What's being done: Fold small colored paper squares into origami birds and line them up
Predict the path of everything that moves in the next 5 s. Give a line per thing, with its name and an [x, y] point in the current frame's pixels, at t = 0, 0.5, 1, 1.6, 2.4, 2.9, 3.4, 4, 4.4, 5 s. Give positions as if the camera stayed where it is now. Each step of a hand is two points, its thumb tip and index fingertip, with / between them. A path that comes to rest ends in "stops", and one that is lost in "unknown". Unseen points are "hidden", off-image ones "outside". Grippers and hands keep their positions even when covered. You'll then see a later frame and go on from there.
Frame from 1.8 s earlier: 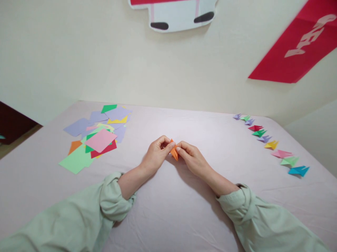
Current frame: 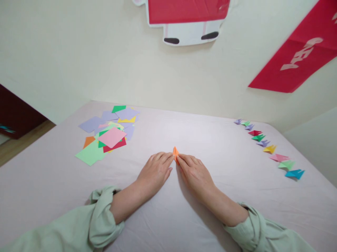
left hand: [170, 168]/[175, 157] [171, 167]/[177, 157] [169, 163]/[177, 160] [171, 165]/[179, 159] [171, 167]/[179, 158] [172, 167]/[178, 156] [173, 165]/[178, 155] [169, 158]/[177, 150] [164, 156]/[177, 148] [165, 153]/[175, 146]
right hand: [181, 166]/[176, 158] [179, 167]/[174, 157] [177, 163]/[174, 155] [178, 161]/[176, 153] [178, 160]/[175, 154] [177, 160]/[175, 153] [177, 160]/[175, 152] [178, 162]/[176, 158] [176, 164]/[175, 156] [173, 161]/[175, 151]

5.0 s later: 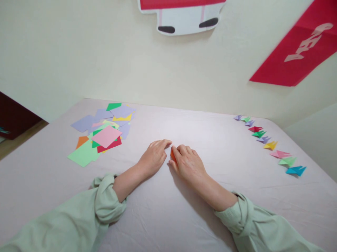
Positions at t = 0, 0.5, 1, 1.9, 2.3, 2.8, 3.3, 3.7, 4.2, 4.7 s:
left hand: [162, 153]/[173, 145] [170, 154]/[175, 150] [166, 151]/[175, 150] [172, 156]/[177, 153] [172, 156]/[177, 152] [176, 162]/[177, 154] [176, 163]/[178, 151] [175, 162]/[178, 148] [177, 162]/[178, 142] [175, 162]/[180, 143]
right hand: [171, 161]/[173, 150] [173, 171]/[172, 157] [173, 169]/[172, 158] [174, 175]/[173, 161] [173, 181]/[172, 166] [180, 172]/[178, 173] [179, 163]/[177, 158] [179, 157]/[176, 150] [180, 155]/[175, 145] [180, 162]/[175, 156]

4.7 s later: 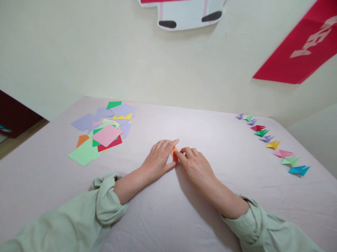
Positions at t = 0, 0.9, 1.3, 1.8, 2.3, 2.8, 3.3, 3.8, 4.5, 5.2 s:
left hand: [176, 161]/[180, 142] [176, 164]/[180, 145] [175, 164]/[181, 148] [170, 155]/[177, 149] [173, 156]/[175, 154] [174, 152]/[175, 154] [173, 150]/[171, 151] [175, 157]/[180, 154] [168, 160]/[178, 153] [173, 154]/[175, 147]
right hand: [181, 161]/[176, 155] [182, 165]/[178, 165] [185, 163]/[182, 166] [182, 160]/[182, 158] [182, 157]/[182, 157] [181, 154]/[182, 156] [182, 151]/[183, 155] [183, 151]/[184, 153] [185, 164]/[180, 157] [187, 162]/[186, 163]

